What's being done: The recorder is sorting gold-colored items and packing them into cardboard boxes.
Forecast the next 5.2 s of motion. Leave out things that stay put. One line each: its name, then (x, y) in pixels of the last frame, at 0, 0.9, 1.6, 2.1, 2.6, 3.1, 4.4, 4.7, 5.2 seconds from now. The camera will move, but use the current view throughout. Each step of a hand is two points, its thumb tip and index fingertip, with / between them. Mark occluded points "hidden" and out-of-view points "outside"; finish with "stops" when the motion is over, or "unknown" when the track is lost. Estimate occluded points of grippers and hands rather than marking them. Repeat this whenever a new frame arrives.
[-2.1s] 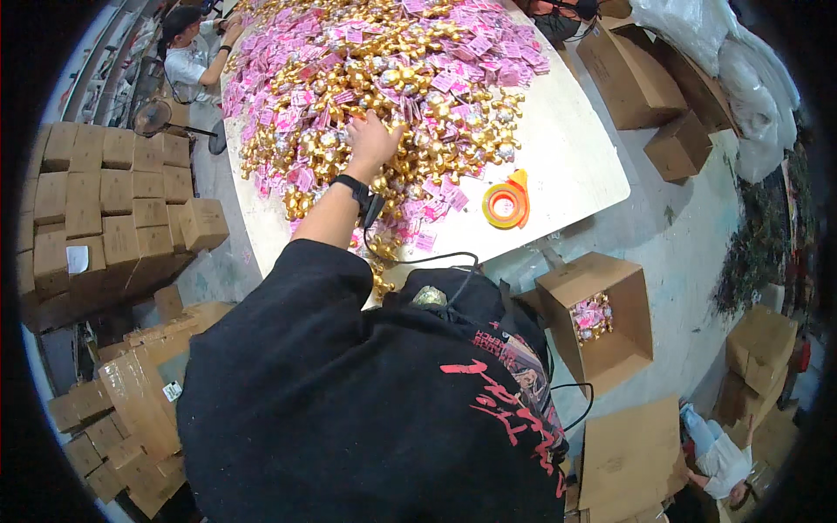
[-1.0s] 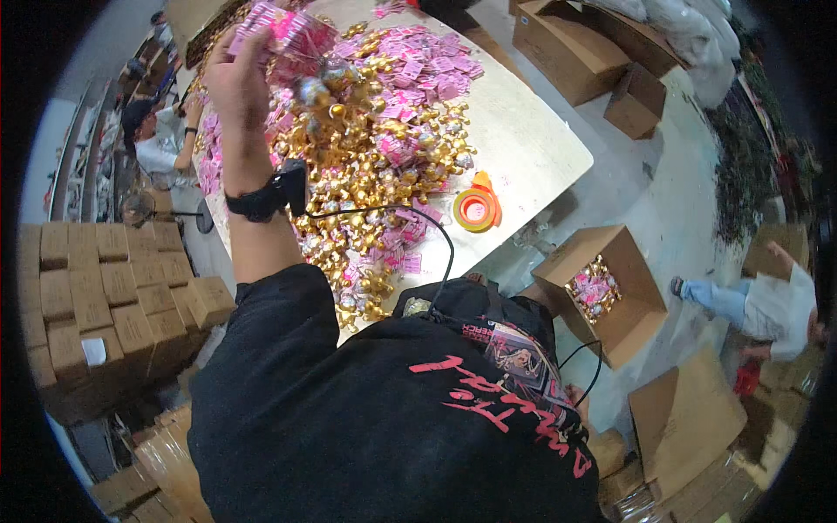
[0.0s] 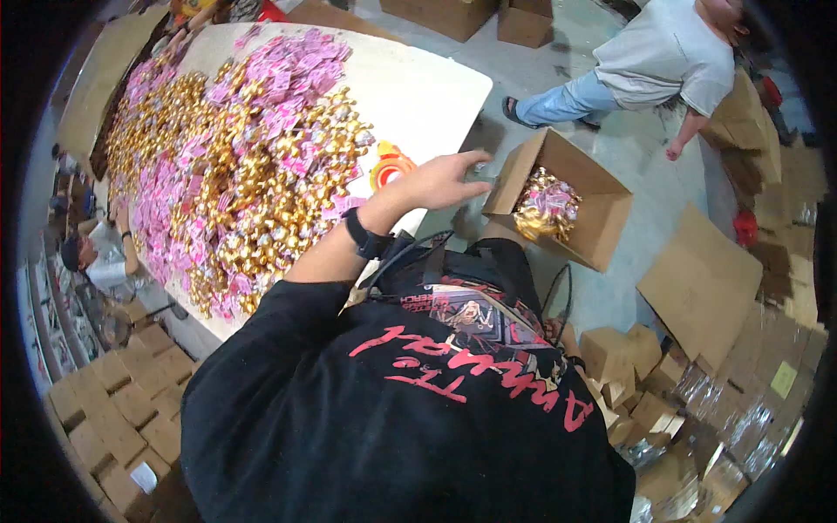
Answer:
white packing sheet: hidden (317, 435) (355, 443) (297, 428) (79, 297) (454, 49) (618, 172) (619, 219) (610, 199)
white packing sheet: hidden hidden hidden hidden (164, 374) (223, 58) (160, 282) stops
left hand: (488, 191)/(482, 162) (316, 430)/(327, 442) (353, 402)/(356, 407) (296, 444)/(286, 439) (83, 341)/(90, 321) (442, 90)/(426, 69) (659, 229)/(665, 203) (507, 92)/(486, 55) (552, 126)/(552, 128)
right hand: (550, 316)/(546, 323) (535, 171)/(541, 185) (530, 150)/(543, 160) (540, 219)/(545, 226) (378, 235)/(370, 191) (514, 205)/(502, 189) (639, 254)/(681, 211) (688, 288)/(701, 278) (681, 267)/(687, 254)

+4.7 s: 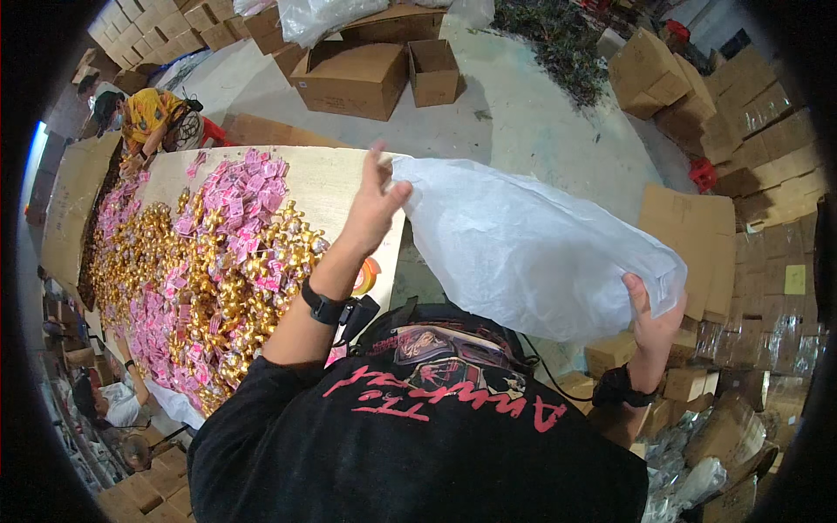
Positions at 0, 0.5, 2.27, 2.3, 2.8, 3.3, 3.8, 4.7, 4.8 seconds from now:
white packing sheet: (536, 248) (529, 226) (515, 236) (513, 234) (501, 242) (492, 252) (486, 242) (493, 240) (499, 237)
left hand: (405, 183)/(389, 148) (458, 192)/(462, 191) (463, 239)/(456, 226) (465, 238)/(456, 223) (476, 245)/(464, 209) (478, 277)/(473, 261) (489, 279)/(487, 280) (477, 269)/(464, 234) (498, 265)/(473, 239)
right hand: (629, 276)/(643, 259) (622, 258)/(628, 242) (560, 236)/(586, 231) (555, 236)/(584, 230) (492, 254)/(520, 240) (500, 248)/(507, 235) (513, 234)/(512, 236) (491, 258)/(507, 239) (492, 261)/(510, 235)

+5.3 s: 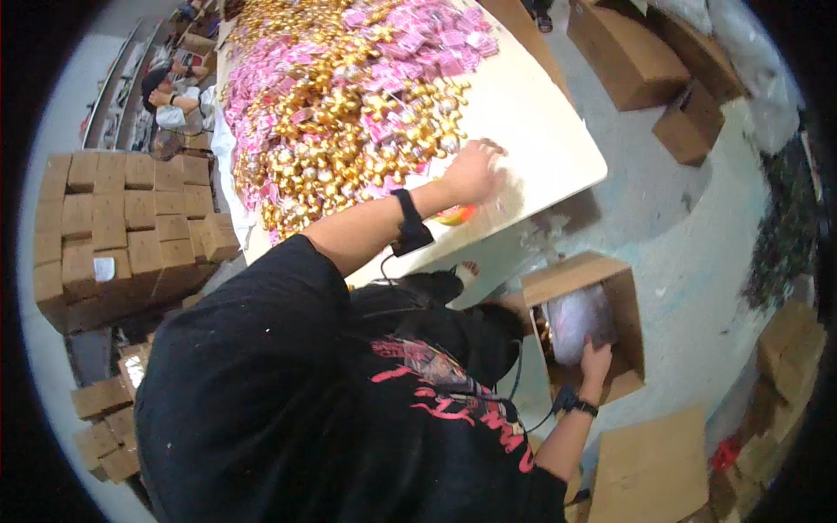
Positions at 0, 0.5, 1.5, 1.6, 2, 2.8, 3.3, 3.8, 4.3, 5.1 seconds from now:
white packing sheet: (579, 322) (558, 318) stops
bunch of gold ornaments with pink tags: hidden (388, 81) (320, 25) (311, 35) (373, 249) (544, 351) (604, 355) (577, 338) (571, 332) (571, 332)
bunch of gold ornaments with pink tags: hidden hidden hidden hidden hidden hidden hidden hidden (285, 135) (227, 136)
left hand: (505, 175)/(503, 156) (405, 92)/(392, 78) (252, 3)/outside (222, 6)/outside (313, 209)/(354, 218) (582, 320)/(613, 298) (400, 136)/(397, 110) (317, 171)/(297, 150) (295, 138)/(288, 141) (180, 108)/(184, 93)
right hand: (586, 336)/(601, 337) (558, 414)/(580, 418) (573, 312)/(591, 304) (551, 276)/(571, 262) (422, 243)/(454, 160) (616, 323)/(622, 294) (640, 364)/(647, 369) (580, 372)/(576, 379) (584, 382)/(575, 391) (547, 269)/(558, 258)

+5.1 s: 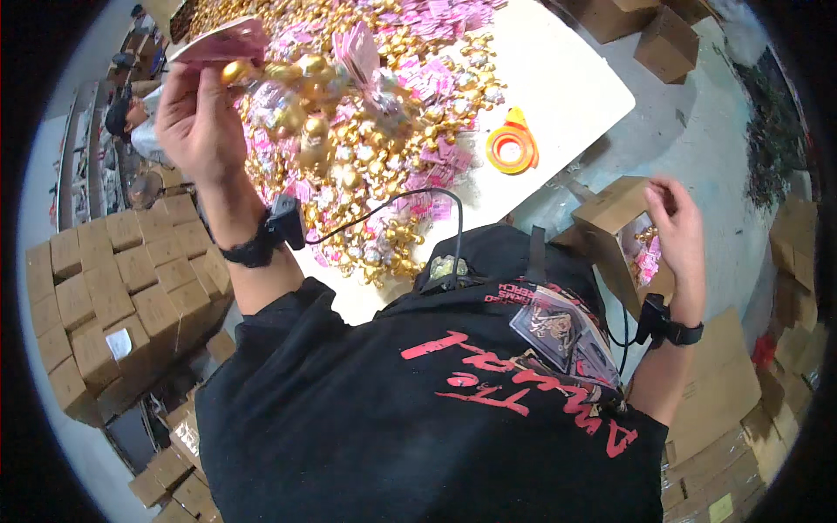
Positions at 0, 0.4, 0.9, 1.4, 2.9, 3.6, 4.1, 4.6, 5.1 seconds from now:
bunch of gold ornaments with pink tags: (301, 89) (603, 189) hidden (755, 336) (634, 254) (648, 242) stops
clear bag of pink tags: hidden hidden hidden hidden (450, 170) (400, 68) (572, 160) outside hidden
small stack of pink tags: hidden hidden hidden hidden hidden hidden (549, 213) (517, 201) (525, 194)
left hand: (207, 68)/(213, 47) (571, 79)/(594, 50) (699, 216)/(717, 217) (678, 239)/(689, 227) (445, 170)/(441, 142) (359, 63)/(377, 61) (568, 151)/(585, 152) outside (512, 208)/(533, 204)
right hand: (652, 193)/(654, 183) (604, 195)/(620, 157) (713, 281)/(731, 275) (728, 288)/(733, 286) (615, 257)/(628, 260) (630, 237)/(634, 234) (586, 177)/(568, 142) (612, 225)/(608, 220) (607, 262)/(608, 260)

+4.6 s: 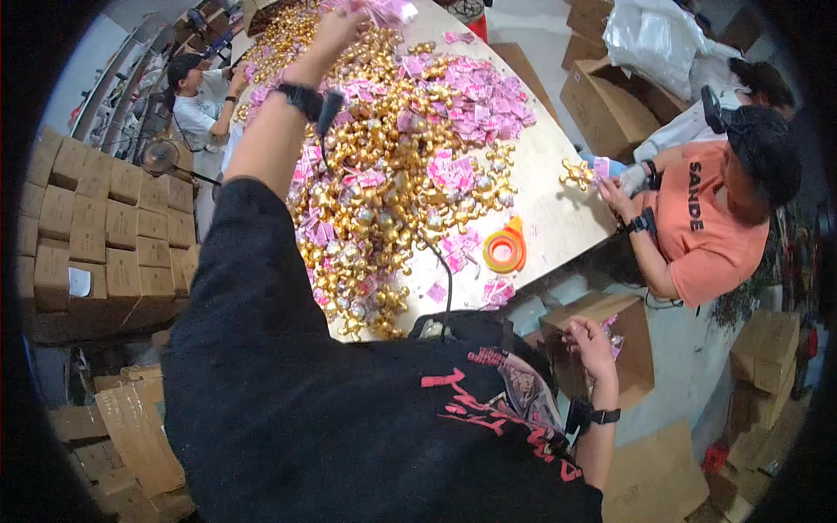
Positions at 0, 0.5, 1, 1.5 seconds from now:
small stack of pink tags: (497, 293) (504, 288) (479, 278) (465, 273)
left hand: (367, 10)/(364, 12) (489, 298)/(508, 299) (469, 277)/(474, 269) (454, 281)/(456, 275)
right hand: (573, 325)/(570, 320) (563, 357)/(564, 356) (556, 357)/(555, 358) (560, 360)/(558, 363)

